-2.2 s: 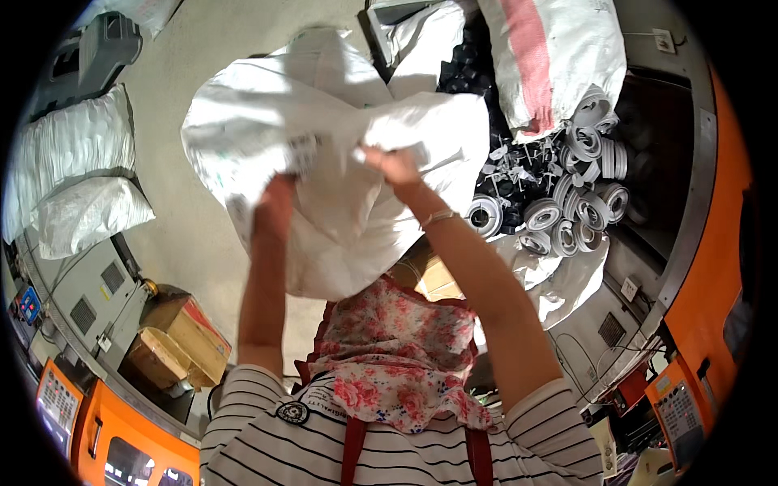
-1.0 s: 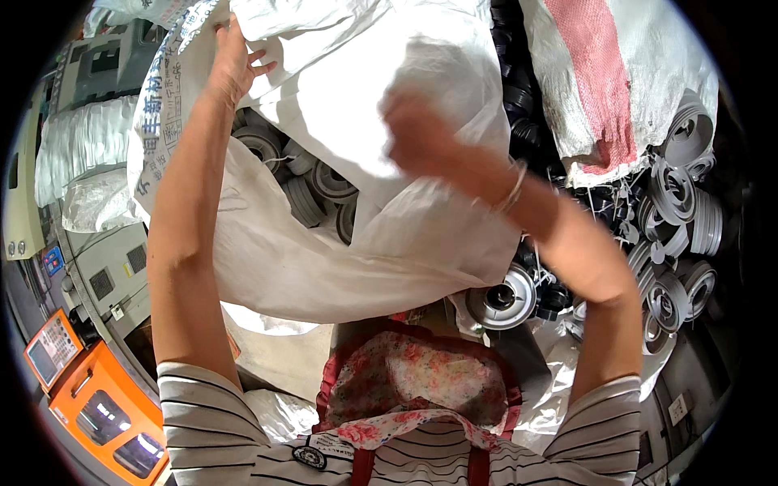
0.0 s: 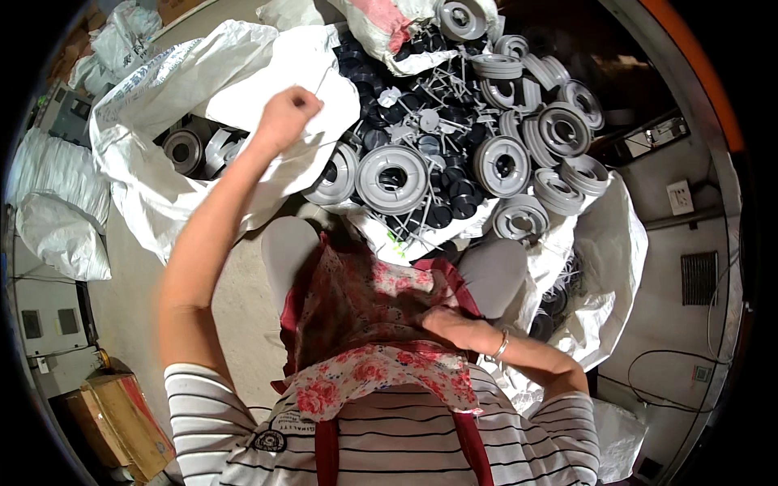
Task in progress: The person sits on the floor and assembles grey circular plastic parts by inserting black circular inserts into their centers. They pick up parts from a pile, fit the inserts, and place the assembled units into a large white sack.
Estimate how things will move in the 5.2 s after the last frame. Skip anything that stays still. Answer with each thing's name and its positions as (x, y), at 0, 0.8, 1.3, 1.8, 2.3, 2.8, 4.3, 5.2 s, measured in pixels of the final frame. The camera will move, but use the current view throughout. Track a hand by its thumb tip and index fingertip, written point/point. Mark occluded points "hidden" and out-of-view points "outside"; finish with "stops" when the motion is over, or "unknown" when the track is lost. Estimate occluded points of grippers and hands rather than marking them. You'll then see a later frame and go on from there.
large white woven sack: (219, 134) (231, 123) stops
grey circular plastic part: (331, 174) (331, 174) (356, 150) (363, 80) (365, 105) (411, 119) (375, 118) hidden
grey circular plastic part: (557, 192) (557, 192) (551, 161) (505, 119) (494, 106) (494, 106) (495, 106) (383, 110)
black circular insert: hidden hidden hidden hidden (446, 123) (421, 129) hidden hidden
left hand: (319, 105)/(315, 107) (320, 198)/(323, 200) (342, 161)/(341, 162) (386, 97)/(365, 81) (384, 109)/(372, 109) (404, 123)/(409, 127) (403, 141)/(392, 120) (394, 115)/(390, 115)
right hand: (420, 331)/(422, 317) (536, 215)/(541, 192) (558, 161)/(559, 152) (521, 100)/(529, 89) (446, 123)/(447, 120) (420, 145)/(427, 106) (484, 122)/(491, 113) (456, 118)/(453, 113)

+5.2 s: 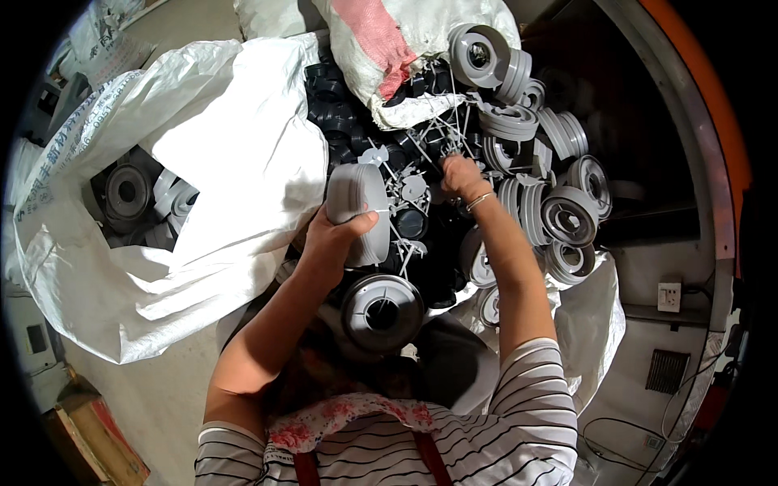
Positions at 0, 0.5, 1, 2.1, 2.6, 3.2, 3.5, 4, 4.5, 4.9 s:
grey circular plastic part: (357, 213) (356, 215) (395, 239) (414, 256) (423, 249) stops
grey circular plastic part: (383, 312) (383, 312) (383, 312) (383, 312) (413, 292) (395, 224) (408, 235) (430, 271) (437, 260) (382, 160)
grey circular plastic part: (479, 256) (479, 256) (479, 256) (479, 256) (479, 256) (479, 256) (479, 256) (479, 256) (479, 256) (480, 237)
black circular insert: (447, 166) (435, 172) (406, 213) (413, 233) (380, 201) stops
black circular insert: hidden hidden hidden hidden hidden (489, 189) (432, 226) (442, 278) (450, 270) (385, 153)
left hand: (371, 217)/(365, 205) (374, 218)/(363, 193) (382, 233)/(395, 226) (400, 272)/(392, 231) (379, 336)/(412, 294) (400, 227)/(400, 223) (400, 232)/(408, 234) (411, 269)/(420, 264) (428, 287)/(427, 253) (412, 267)/(429, 218)
right hand: (444, 178)/(441, 170) (432, 196)/(440, 187) (405, 244)/(420, 193) (429, 219)/(404, 258) (422, 271)/(432, 258) (477, 192)/(486, 185) (429, 239)/(444, 220) (437, 294)/(439, 247) (441, 259)/(430, 279) (495, 237)/(516, 230)

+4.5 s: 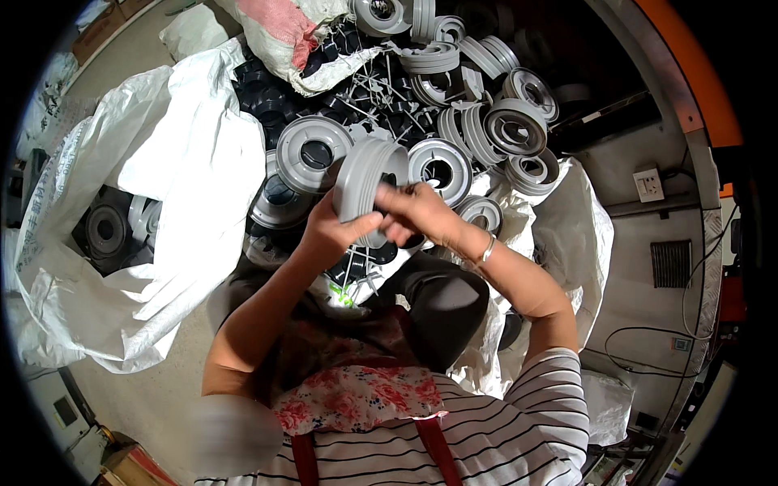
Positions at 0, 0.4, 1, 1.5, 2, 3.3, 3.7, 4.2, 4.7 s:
grey circular plastic part: (370, 185) (304, 111) stops
grey circular plastic part: (438, 171) (435, 171) (344, 154) (377, 179) (377, 203) (372, 190) (374, 192) (327, 192) (320, 190)
grey circular plastic part: (479, 216) (479, 216) (479, 216) (479, 216) (479, 216) (479, 216) (479, 216) (475, 226) (407, 183)
black circular insert: (387, 192) (300, 106) stops
black circular insert: hidden hidden (395, 179) (392, 182) (394, 204) (389, 193) (387, 195) (328, 190) (325, 197)
left hand: (372, 215)/(366, 185) (360, 204)/(357, 152) (355, 171)/(346, 165) (364, 205)/(372, 181) (372, 207)/(383, 185) (380, 217)/(377, 190) (380, 224)/(373, 195) (359, 234)/(356, 194) (404, 226)/(393, 192)
right hand: (380, 187)/(384, 214) (447, 166)/(467, 156) (395, 187)/(397, 178) (388, 208)/(388, 155) (400, 231)/(382, 186) (385, 201)/(394, 209) (383, 208)/(394, 231) (483, 212)/(482, 200) (442, 190)/(435, 163)

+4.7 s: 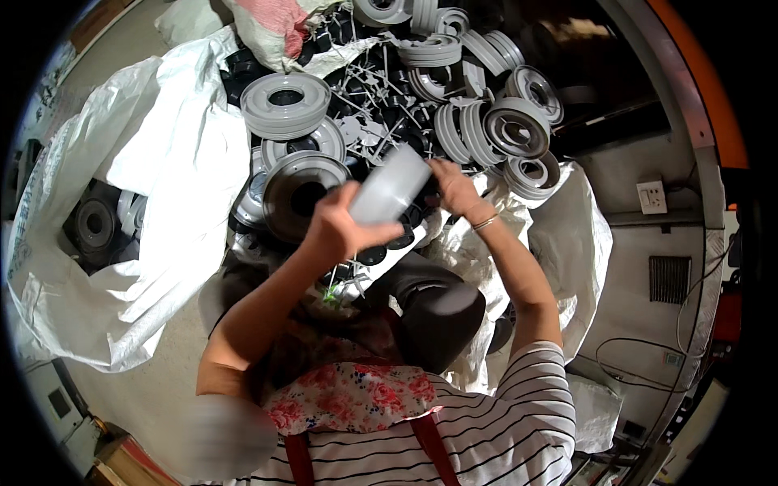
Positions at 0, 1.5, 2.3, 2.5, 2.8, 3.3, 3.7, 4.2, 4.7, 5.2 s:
grey circular plastic part: (391, 188) (397, 222) (385, 170) (387, 172) (373, 144) (253, 96) stops
grey circular plastic part: (517, 128) (517, 128) (517, 128) (517, 128) (517, 128) (508, 127) (400, 148) (334, 129) (380, 152) (390, 158)
black circular insert: (432, 188) (407, 223) (396, 175) (399, 176) (391, 159) (249, 91) stops
black circular insert: hidden hidden hidden hidden hidden hidden hidden (398, 93) (397, 154) (409, 159)
left hand: (389, 231)/(379, 194) (386, 217)/(401, 201) (386, 187)/(380, 172) (386, 177)/(386, 166) (384, 185)/(373, 153) (358, 161)/(355, 107) (387, 195)/(380, 150) (349, 133)/(345, 126) (365, 153)/(378, 140) (388, 175)/(393, 152)
right hand: (434, 188)/(427, 160) (415, 252)/(398, 205) (398, 201)/(403, 150) (400, 202)/(402, 150) (394, 179)/(400, 165) (517, 113)/(516, 97) (420, 97)/(429, 103) (408, 82)/(415, 84) (396, 184)/(395, 128) (396, 169)/(407, 145)

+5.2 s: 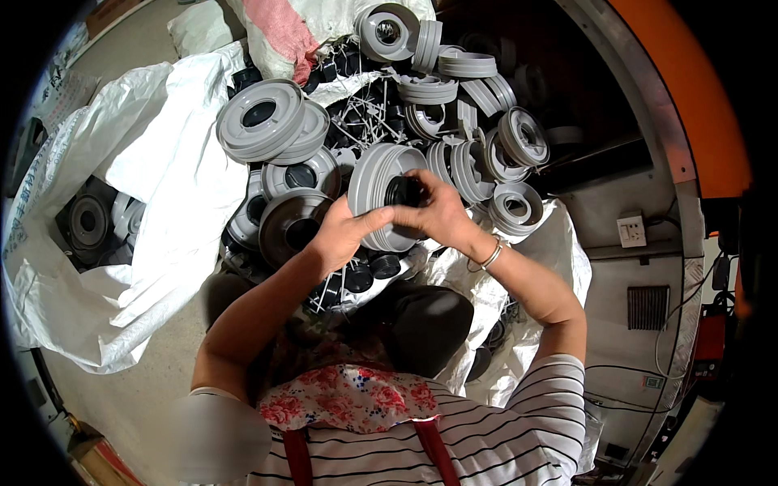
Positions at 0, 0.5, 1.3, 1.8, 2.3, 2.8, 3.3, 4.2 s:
grey circular plastic part: (388, 194) (385, 185) (393, 228) stops
grey circular plastic part: (470, 173) (470, 173) (340, 158) (336, 151) (341, 165) (369, 173) (388, 203) (385, 187)
black circular insert: (404, 196) (403, 202) (395, 219) (395, 219) (395, 219) hidden hidden hidden
black circular insert: hidden hidden hidden hidden (392, 154) (385, 173) (400, 204) (405, 196)
left hand: (386, 211)/(391, 189) (395, 231)/(385, 189) (339, 177)/(348, 164) (359, 164)/(344, 152) (360, 176)/(349, 163) (363, 183)/(370, 168) (373, 197)/(386, 191) (393, 225)/(391, 199)
right hand: (393, 205)/(404, 182) (407, 184)/(394, 220) (399, 129)/(396, 133) (396, 152)/(405, 150) (392, 153)/(399, 155) (381, 198)/(391, 169) (402, 230)/(393, 178) (400, 197)/(403, 197)

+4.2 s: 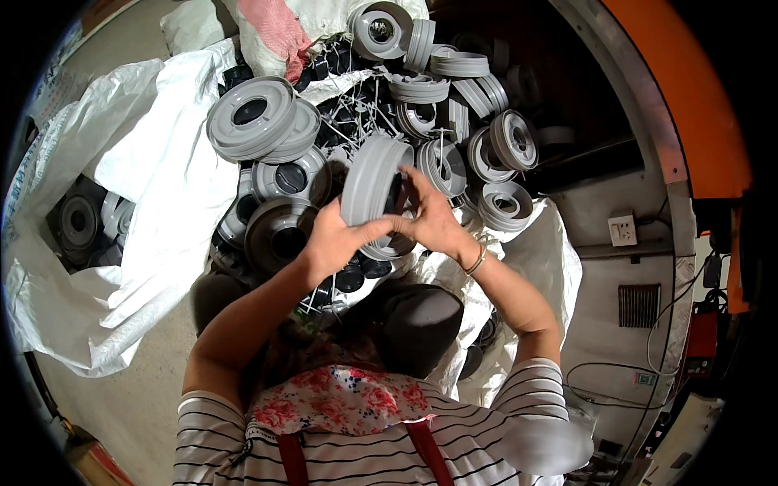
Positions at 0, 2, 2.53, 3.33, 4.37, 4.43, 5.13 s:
grey circular plastic part: (377, 186) (367, 246) stops
grey circular plastic part: (441, 168) (357, 158) (375, 193) (378, 191) (378, 182) (376, 182) (386, 190)
black circular insert: (396, 194) (363, 222) hidden hidden hidden hidden hidden
black circular insert: hidden (373, 158) (389, 200) (392, 200) (394, 198) (392, 194) hidden
left hand: (385, 224)/(382, 198) (353, 175)/(354, 157) (361, 198)/(374, 180) (378, 217)/(378, 192) (383, 225)/(384, 199) (383, 224)/(383, 198) (377, 247)/(373, 186)
right hand: (392, 196)/(394, 196) (369, 183)/(378, 137) (395, 230)/(374, 180) (382, 225)/(390, 177) (391, 183)/(391, 187) (393, 181)/(389, 196) (411, 200)/(402, 221)

